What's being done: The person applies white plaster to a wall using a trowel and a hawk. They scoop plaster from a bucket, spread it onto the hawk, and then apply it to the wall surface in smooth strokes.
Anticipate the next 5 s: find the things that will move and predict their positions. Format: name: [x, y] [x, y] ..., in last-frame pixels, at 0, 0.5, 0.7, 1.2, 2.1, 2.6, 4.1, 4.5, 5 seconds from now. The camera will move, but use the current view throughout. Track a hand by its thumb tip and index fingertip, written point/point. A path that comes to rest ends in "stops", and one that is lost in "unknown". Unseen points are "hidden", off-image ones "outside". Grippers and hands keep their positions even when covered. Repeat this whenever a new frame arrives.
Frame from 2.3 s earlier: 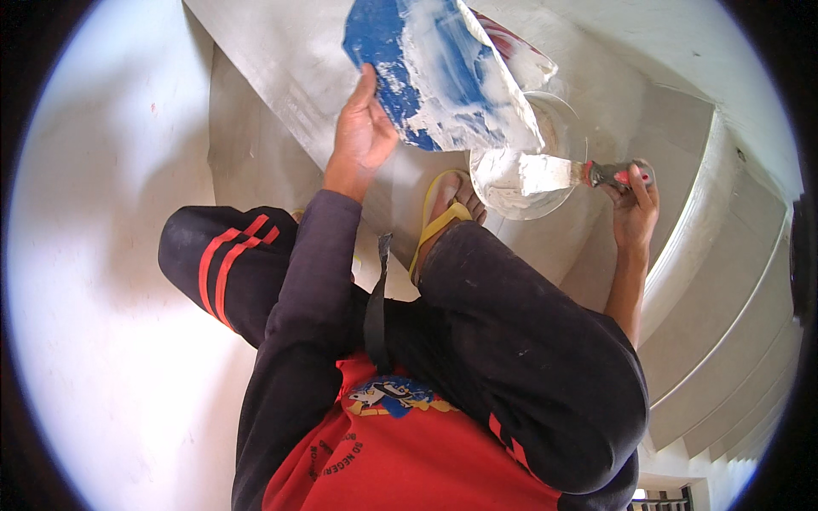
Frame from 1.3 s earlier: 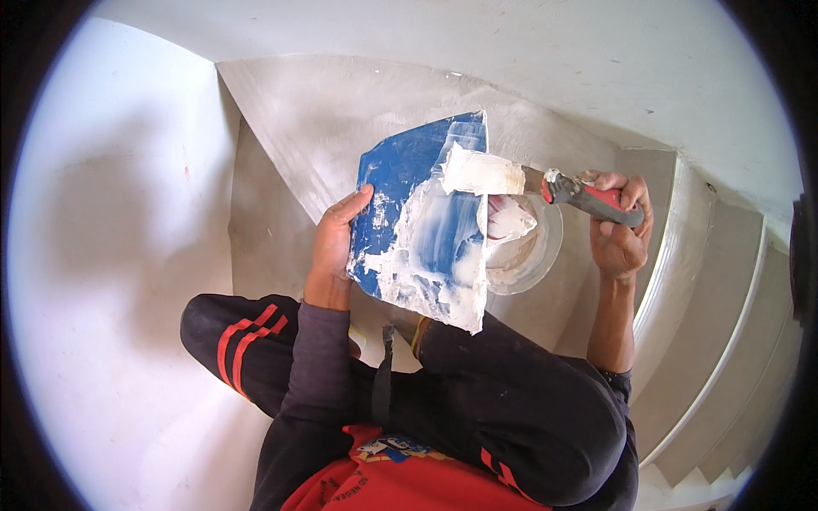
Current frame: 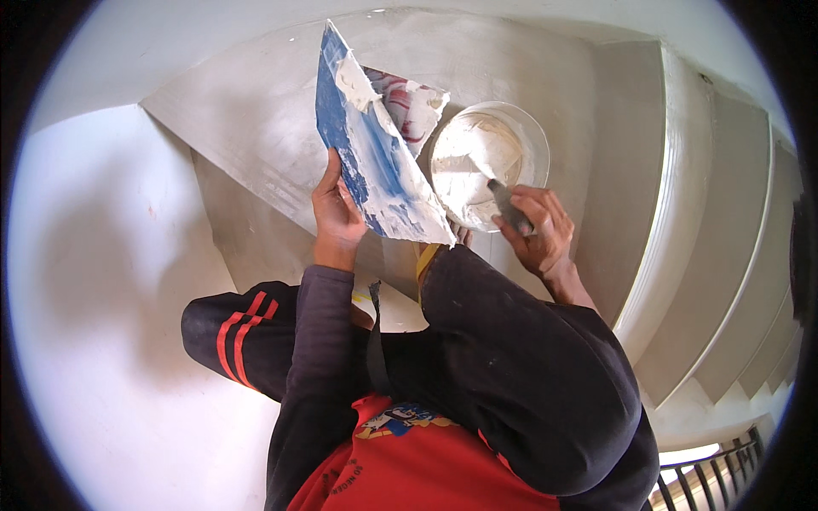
blue plaster board (hawk): [371, 147] [366, 146] [362, 144] [359, 136] [348, 137] [353, 140] [378, 130] [403, 134] [385, 139]
red plastic plaster scraper: [403, 109] [390, 97] [387, 97] [386, 80] [367, 86] [384, 87] [440, 97] [483, 103] [449, 91]
putty knife with red and black handle: [496, 190] [493, 171] [485, 162] [485, 156] [501, 166] [490, 172] [559, 155] [581, 111] [538, 172]
left hand: [329, 152]/[351, 130] [330, 150]/[350, 126] [329, 150]/[348, 125] [318, 144]/[340, 118] [312, 143]/[332, 115] [316, 141]/[336, 111] [311, 138]/[337, 119] [331, 132]/[357, 122] [319, 138]/[339, 131]
right hand: [496, 216]/[514, 198] [519, 151]/[531, 145] [513, 132]/[522, 132] [531, 124]/[527, 129] [545, 157]/[557, 146] [536, 147]/[542, 135] [633, 156]/[618, 143] [662, 182]/[645, 156] [598, 221]/[606, 203]

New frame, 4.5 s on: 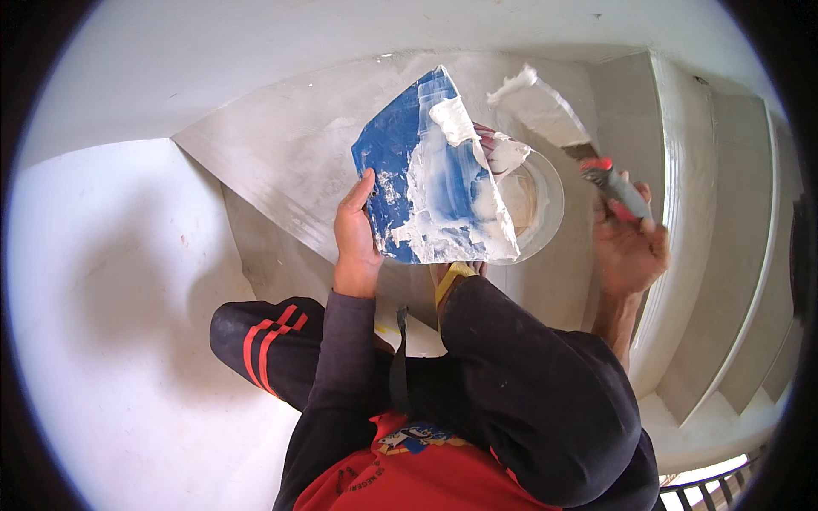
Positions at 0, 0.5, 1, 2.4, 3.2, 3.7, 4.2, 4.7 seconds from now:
blue plaster board (hawk): [431, 176] [416, 180] [374, 172] [438, 206] [440, 193] [433, 163] [429, 165] [446, 135]
red plastic plaster scraper: [501, 151] [473, 139] [416, 122] [512, 200] [487, 162] [486, 125] [469, 137] [491, 116]
putty knife with red and black handle: [585, 156] [551, 216] [533, 229] hidden hidden hidden hidden hidden
left hand: [369, 170]/[392, 163] [359, 174]/[376, 169] [323, 179]/[340, 169] [376, 195]/[410, 183] [391, 193]/[422, 184] [378, 162]/[413, 153] [400, 152]/[435, 143] [415, 122]/[448, 123]
right hand: [660, 218]/[645, 194] [603, 260]/[612, 243] [582, 240]/[581, 237] [588, 245]/[588, 232] [458, 230]/[473, 188] [450, 186]/[469, 155] [485, 138]/[469, 119] [489, 118]/[464, 99]

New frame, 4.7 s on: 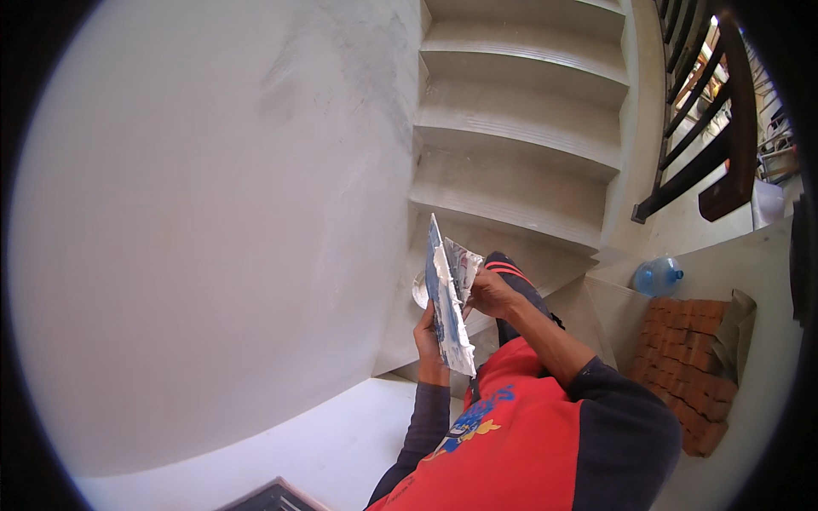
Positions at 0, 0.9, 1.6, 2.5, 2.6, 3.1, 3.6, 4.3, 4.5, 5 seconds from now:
blue plaster board (hawk): [447, 296] [452, 205] [391, 169] [482, 52] [489, 45] [507, 29] [512, 27] [500, 21] [500, 12] outside
red plastic plaster scraper: [461, 271] [567, 150] [540, 250] [598, 144] [601, 135] [633, 63] [622, 4] [631, 28] outside outside
left hand: [426, 302]/[445, 288] [435, 206]/[460, 203] [366, 182]/[390, 174] [449, 52]/[459, 64] [454, 45]/[464, 56] [457, 24]/[470, 35] [446, 8]/[465, 26] [429, 4]/[452, 21] outside/[452, 12] outside
right hand: [459, 275]/[442, 270] [600, 159]/[586, 149] [543, 212]/[551, 209] [617, 135]/[608, 137] [624, 130]/[615, 132] [648, 62]/[639, 54] [650, 18]/outside [652, 32]/[643, 22] [648, 9]/outside outside

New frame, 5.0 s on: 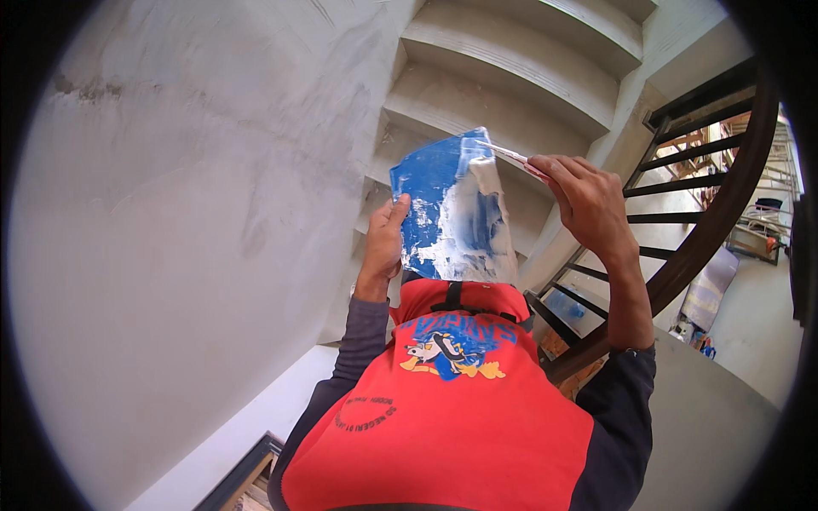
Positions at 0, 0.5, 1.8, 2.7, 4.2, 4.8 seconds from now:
blue plaster board (hawk): [454, 208] [432, 230] [431, 220] [425, 220] [395, 201] [410, 211]
red plastic plaster scraper: [514, 158] [467, 223] [528, 242] [532, 274] [593, 84] outside
left hand: [406, 196]/[423, 199] [395, 217]/[411, 217] [383, 220]/[403, 214] [373, 218]/[392, 217] [370, 229]/[381, 213] [385, 251]/[393, 231]
right hand: [553, 178]/[537, 162] [507, 236]/[490, 226] [554, 231]/[559, 196] [563, 266]/[558, 237] [624, 101]/[622, 87] outside

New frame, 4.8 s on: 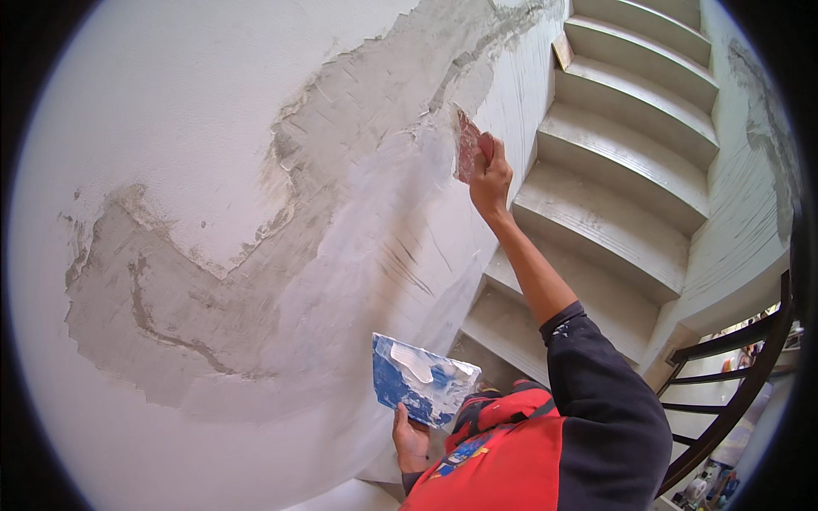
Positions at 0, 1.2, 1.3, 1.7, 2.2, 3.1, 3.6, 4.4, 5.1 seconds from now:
red plastic plaster scraper: [469, 147] [426, 123] [422, 127] [431, 131] [454, 144] [482, 196] [370, 112] [361, 114] [389, 152]
left hand: [400, 403]/[407, 391] [411, 410]/[417, 395] [411, 410]/[418, 395] [411, 410]/[418, 395] [412, 412]/[419, 398] [415, 414]/[418, 401] stops
right hand: [481, 151]/[487, 135] [426, 144]/[425, 123] [430, 152]/[427, 132] [432, 152]/[429, 134] [462, 144]/[463, 134] [493, 186]/[491, 184] [372, 139]/[359, 119] [363, 142]/[358, 125] [402, 134]/[401, 141]

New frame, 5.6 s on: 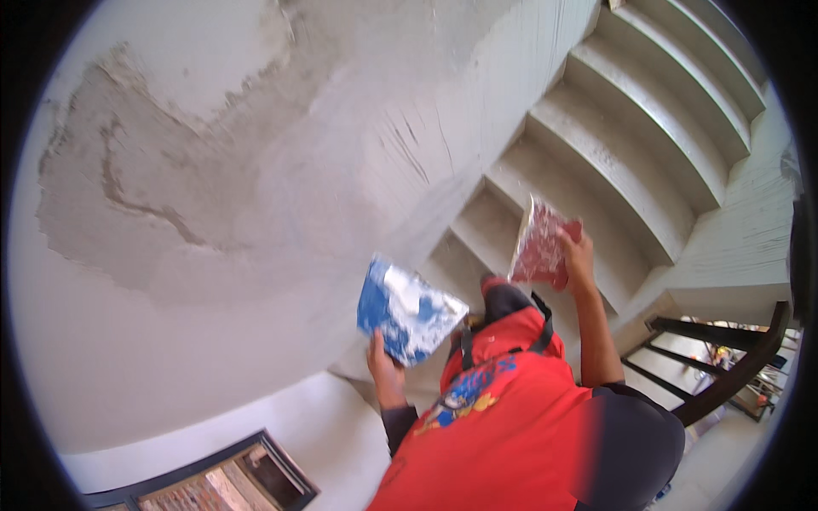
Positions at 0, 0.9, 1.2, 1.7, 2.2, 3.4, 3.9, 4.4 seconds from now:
blue plaster board (hawk): [405, 310] [449, 249] [450, 247] [396, 284] [376, 300] [360, 315] [367, 296] [368, 286]
red plastic plaster scraper: [542, 245] [476, 214] [493, 243] [521, 159] [449, 53] [419, 92] [497, 33] [500, 67]
left hand: [375, 331]/[384, 321] [401, 245]/[420, 247] [400, 250]/[415, 262] [352, 310]/[366, 302] [343, 325]/[357, 316] [344, 342]/[356, 329] [346, 322]/[363, 309] [342, 311]/[361, 299]
right hand: [559, 234]/[556, 233] [519, 208]/[501, 204] [546, 212]/[534, 209] [538, 145]/[539, 146] [450, 57]/[459, 49] [428, 103]/[428, 89] [487, 47]/[492, 41] [515, 69]/[516, 68]

